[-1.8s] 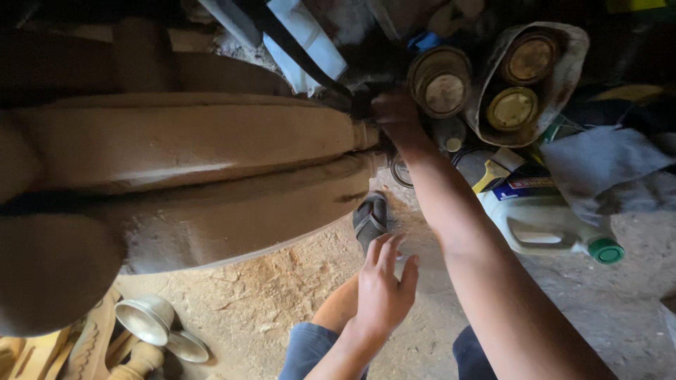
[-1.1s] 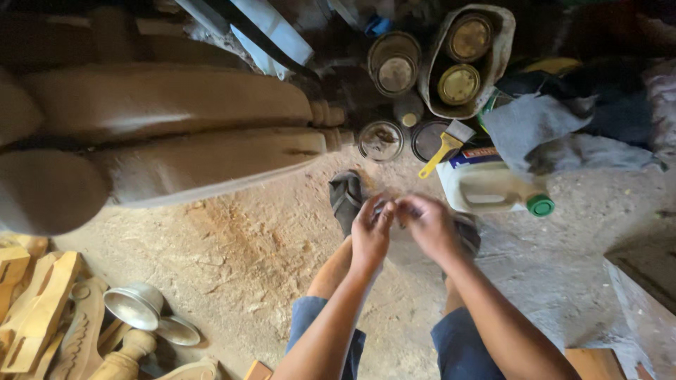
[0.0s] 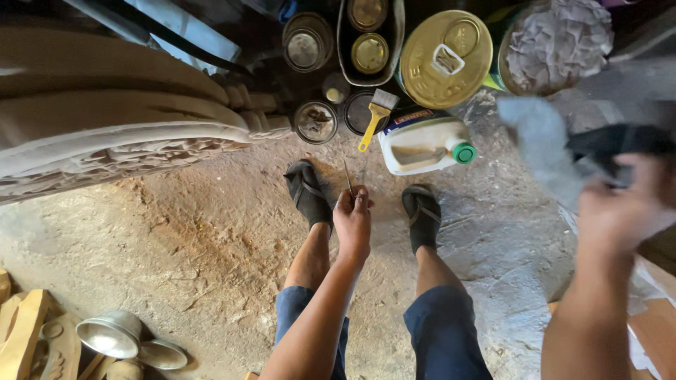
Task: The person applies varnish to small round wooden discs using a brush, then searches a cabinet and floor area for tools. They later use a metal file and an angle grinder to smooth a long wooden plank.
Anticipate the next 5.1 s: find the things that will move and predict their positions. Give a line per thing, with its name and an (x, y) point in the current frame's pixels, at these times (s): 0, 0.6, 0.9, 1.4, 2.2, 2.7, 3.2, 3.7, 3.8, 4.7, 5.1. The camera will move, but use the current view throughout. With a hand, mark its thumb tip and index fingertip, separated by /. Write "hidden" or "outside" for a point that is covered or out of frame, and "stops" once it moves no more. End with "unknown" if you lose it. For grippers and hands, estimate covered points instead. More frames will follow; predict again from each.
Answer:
thin flat metal file: (348, 179) (364, 184) (361, 183) (354, 181) (347, 163) (349, 160) (361, 165) (365, 165) (361, 166) hidden hidden
grey and black cloth: (565, 150) (477, 182) stops
white plastic jug with green cap: (425, 145) (459, 146) (524, 150) (537, 157) stops
large green paint can with gold lid: (446, 59) (446, 59) (446, 59) (446, 74) (435, 114) stops
cut plastic tub holding two tins: (370, 37) (370, 37) (370, 37) (370, 37) (370, 37) (374, 41) (484, 31) (463, 32) (452, 19) (460, 7) (460, 7)
left hand: (364, 191)/(368, 192) (383, 196)/(384, 196) (375, 196)/(377, 194) (366, 196)/(369, 196) (359, 179)/(362, 176) (364, 175)/(366, 173) (375, 178)/(377, 177) (378, 179)/(379, 177) (375, 180)/(376, 177) (322, 166)/(326, 166) (323, 160)/(328, 160)
right hand: (535, 146)/(544, 121) (477, 175)/(480, 163) (484, 153)/(514, 120) (417, 122)/(443, 71) (426, 136)/(430, 111) (404, 39)/(408, 47) (500, 65)/(493, 67) (475, 63)/(470, 53) (468, 43)/(465, 32) (302, 63)/(322, 11) (309, 61)/(322, 3)

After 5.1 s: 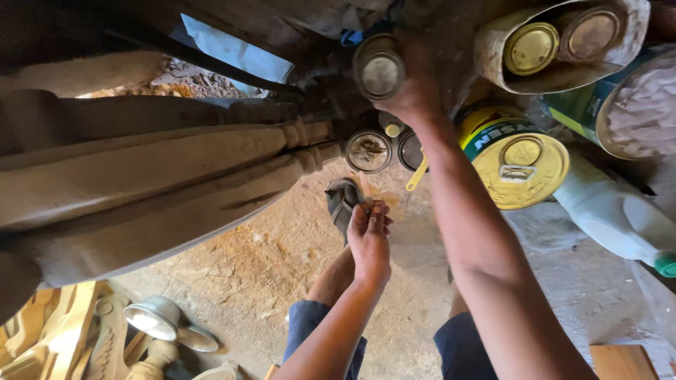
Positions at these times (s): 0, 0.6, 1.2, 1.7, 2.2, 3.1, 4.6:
thin flat metal file: hidden (377, 188) (379, 191) (376, 188) (418, 234) (465, 306) hidden
stack of small dusty tins: (379, 68) (431, 90) (442, 79) (447, 91) stops
left hand: (379, 208)/(383, 208) (385, 206)/(390, 203) (385, 209)/(389, 204) (387, 207)/(392, 201) (425, 253)/(429, 250) unknown
right hand: (373, 96)/(398, 37) (406, 117)/(453, 60) (419, 98)/(480, 59) (432, 139)/(471, 108) (438, 271)/(437, 256) (484, 342)/(476, 332) (404, 87)/(398, 55)

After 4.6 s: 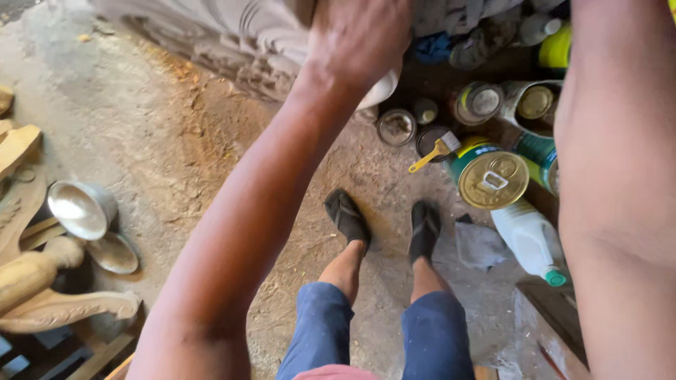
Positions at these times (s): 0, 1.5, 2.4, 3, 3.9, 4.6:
dusty dark rectangular panel: hidden outside outside outside (572, 5) (577, 38)
right hand: (523, 52)/(540, 28) (560, 72)/(561, 44) (658, 15)/outside outside outside (641, 76)/(642, 37)

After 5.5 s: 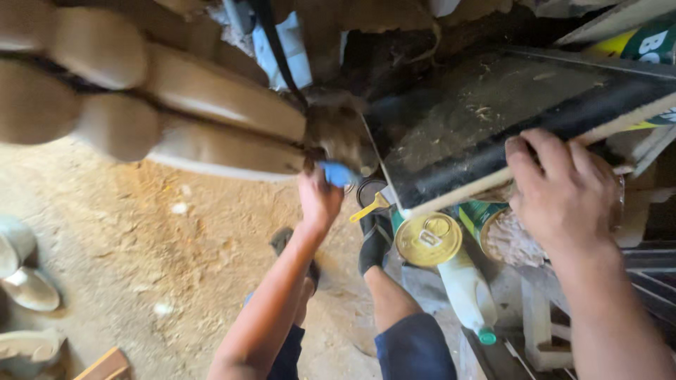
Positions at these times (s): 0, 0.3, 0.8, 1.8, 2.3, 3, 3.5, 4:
thin flat metal file: hidden hidden (523, 43) (485, 300) (475, 319) (478, 340) (465, 347) outside
dusty dark rectangular panel: (496, 121) (500, 94) (437, 127) stops
blue and stained brown rag bundle: (337, 164) (309, 226) (272, 229) hidden hidden hidden hidden hidden
left hand: (339, 172)/(332, 170) (302, 249)/(296, 227) (270, 251)/(250, 227) unknown
right hand: (526, 175)/(514, 145) (509, 130)/(506, 111) (509, 101)/(572, 38) (472, 312)/(489, 305) (476, 331)/(479, 326) (473, 344)/(476, 340) (460, 355)/(463, 352) outside

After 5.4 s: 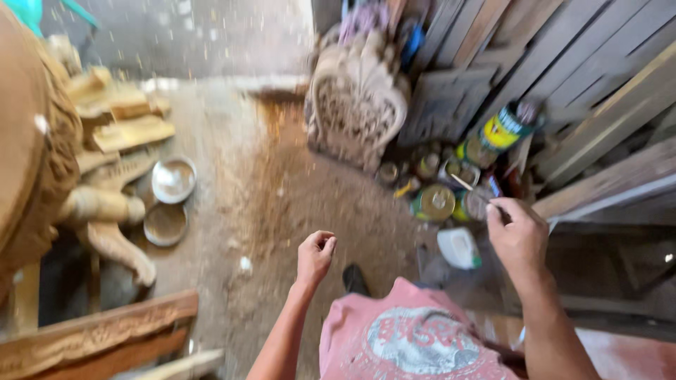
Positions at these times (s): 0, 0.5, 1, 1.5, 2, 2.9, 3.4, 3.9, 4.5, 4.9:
thin flat metal file: (472, 190) (569, 126) outside hidden hidden hidden hidden hidden hidden hidden
left hand: (334, 237)/(332, 236) (420, 142)/(421, 131) outside outside outside outside outside (297, 20)/(282, 5) (354, 27)/outside (367, 31)/(352, 0)
right hand: (491, 203)/(495, 199) (597, 147)/(606, 137) outside unknown

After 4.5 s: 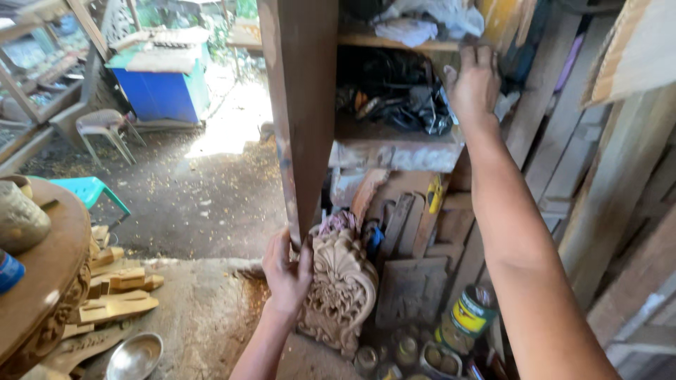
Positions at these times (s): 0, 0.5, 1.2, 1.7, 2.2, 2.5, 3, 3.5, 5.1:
brown wooden cabinet door: (301, 106) (294, 119) (401, 96) (408, 156) hidden hidden hidden hidden hidden
left hand: (306, 241)/(295, 227) (313, 243)/(304, 229) (444, 166)/(440, 129) unknown
right hand: (453, 72)/(462, 55) (484, 61)/(488, 56) (523, 160)/(526, 151) (573, 318)/(575, 312) outside outside outside outside outside

